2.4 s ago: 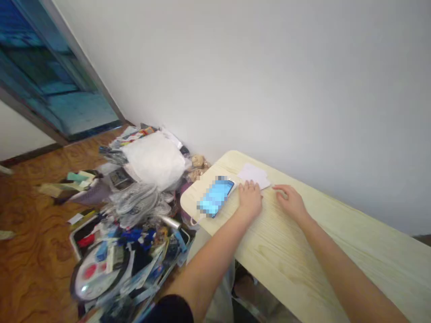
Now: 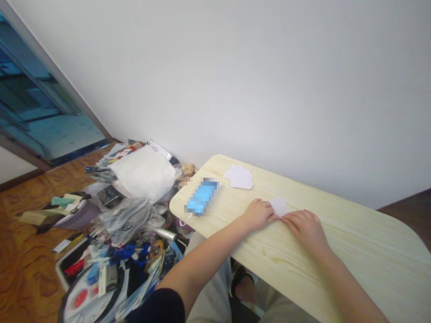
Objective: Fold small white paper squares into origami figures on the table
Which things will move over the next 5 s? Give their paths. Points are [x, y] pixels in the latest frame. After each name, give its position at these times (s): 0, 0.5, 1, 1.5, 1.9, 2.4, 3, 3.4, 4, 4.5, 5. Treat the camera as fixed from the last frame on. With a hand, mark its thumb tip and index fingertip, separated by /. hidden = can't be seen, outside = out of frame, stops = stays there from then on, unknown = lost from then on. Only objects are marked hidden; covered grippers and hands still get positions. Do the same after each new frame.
small white paper square: [279, 208] [279, 206] [278, 206] [280, 210] [276, 213] [277, 219] [283, 216] [288, 209] [292, 210] stops
left hand: [280, 219]/[273, 217] [277, 209]/[270, 198] [273, 203]/[275, 201] [277, 210]/[278, 198] [277, 216]/[269, 202] [277, 220]/[275, 210] [277, 210]/[275, 206] [280, 206]/[275, 201] [282, 204]/[279, 203] [279, 201]/[277, 201] [278, 199]/[276, 202]
right hand: [286, 221]/[284, 218] [288, 216]/[288, 216] [287, 208]/[285, 208] [286, 211]/[287, 207] [282, 218]/[283, 213] [282, 223]/[284, 219] [285, 214]/[289, 218] [297, 206]/[291, 207] [301, 205]/[296, 206] stops

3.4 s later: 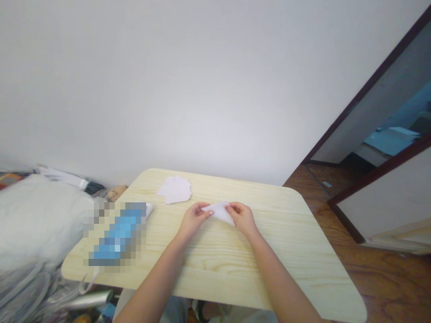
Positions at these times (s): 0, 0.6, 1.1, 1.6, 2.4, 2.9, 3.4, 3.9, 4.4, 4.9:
left hand: [213, 212]/[210, 207] [212, 210]/[212, 208] [210, 207]/[210, 207] [208, 206]/[209, 209] [215, 214]/[214, 217] [214, 212]/[213, 216] [216, 213]/[214, 216] [209, 207]/[210, 208] stops
right hand: [226, 207]/[224, 208] [229, 205]/[227, 206] [231, 203]/[229, 204] [231, 204]/[229, 204] [222, 215]/[220, 208] [225, 209]/[226, 204] [225, 207]/[227, 208] [226, 208]/[226, 207] [227, 206]/[227, 208] [229, 204]/[228, 207]

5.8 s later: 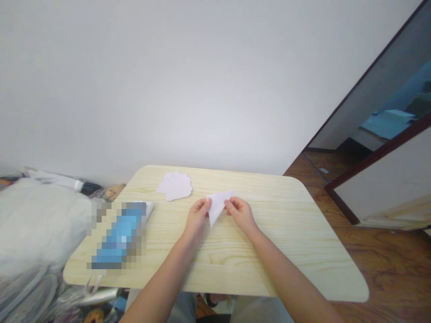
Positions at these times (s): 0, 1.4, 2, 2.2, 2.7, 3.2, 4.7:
small white paper square: [218, 205] [235, 189] [222, 198] [221, 198] [224, 207] [226, 213] [221, 208]
left hand: [212, 200]/[213, 205] [223, 215]/[220, 221] [221, 210]/[222, 206] [224, 211]/[222, 201] [221, 210]/[222, 208] [221, 209]/[221, 209] [214, 201]/[223, 208]
right hand: [225, 202]/[227, 209] [245, 190]/[244, 198] [229, 200]/[229, 208] [226, 200]/[226, 208] [228, 201]/[227, 198] [228, 203]/[227, 204] [231, 205]/[223, 203]

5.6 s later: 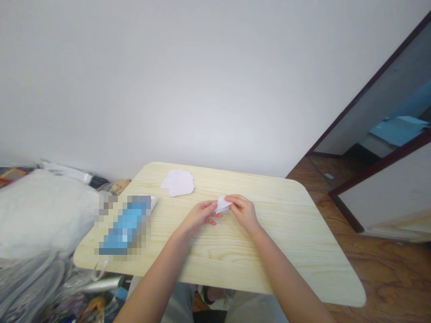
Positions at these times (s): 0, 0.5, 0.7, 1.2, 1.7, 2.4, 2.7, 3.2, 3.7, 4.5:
small white paper square: [223, 205] [221, 204] [223, 204] [224, 205] [225, 206] [223, 208] [224, 210] [224, 213] [226, 211] [220, 215]
right hand: [232, 204]/[224, 201] [227, 203]/[225, 200] [229, 202]/[227, 201] [229, 200]/[229, 202] [229, 202]/[228, 202] [228, 205]/[227, 207] [226, 205]/[225, 206] [227, 206]/[225, 208] [228, 205]/[227, 206] [221, 210]/[221, 214]

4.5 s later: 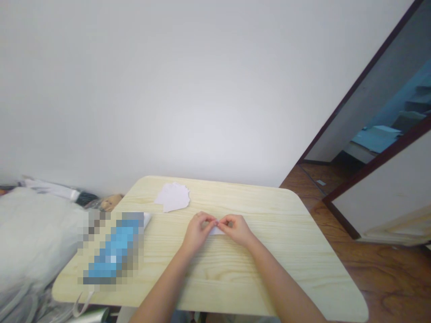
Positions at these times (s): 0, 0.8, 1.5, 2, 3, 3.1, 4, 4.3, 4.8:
small white paper square: [217, 230] [201, 218] [214, 222] [211, 221] [220, 216] [219, 215] [219, 219] stops
left hand: [216, 222]/[216, 221] [200, 210]/[200, 214] [211, 213]/[215, 214] [208, 211]/[214, 214] [214, 215]/[217, 215] [214, 215]/[217, 217] [218, 218]/[218, 216] [219, 219]/[220, 218] [220, 220]/[218, 222]
right hand: [218, 224]/[217, 228] [231, 214]/[234, 222] [224, 217]/[220, 216] [222, 222]/[219, 216] [219, 216]/[218, 211] [219, 216]/[219, 210] [223, 212]/[224, 212] [224, 213]/[224, 212] [227, 209]/[227, 212]

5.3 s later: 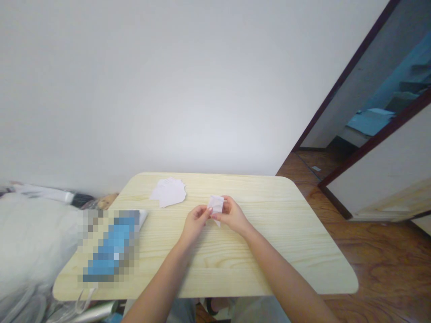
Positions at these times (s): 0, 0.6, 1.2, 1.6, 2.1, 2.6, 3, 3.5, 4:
small white paper square: [215, 207] [215, 208] [221, 219] [220, 221] [216, 210] [213, 211] [214, 213] [213, 212] [215, 209]
right hand: [212, 218]/[218, 201] [220, 209]/[221, 201] [217, 214]/[217, 214] [219, 208]/[219, 212] [218, 210]/[221, 199] [221, 202]/[219, 202] [218, 207]/[221, 205] [218, 208]/[220, 207] [215, 210]/[214, 213]

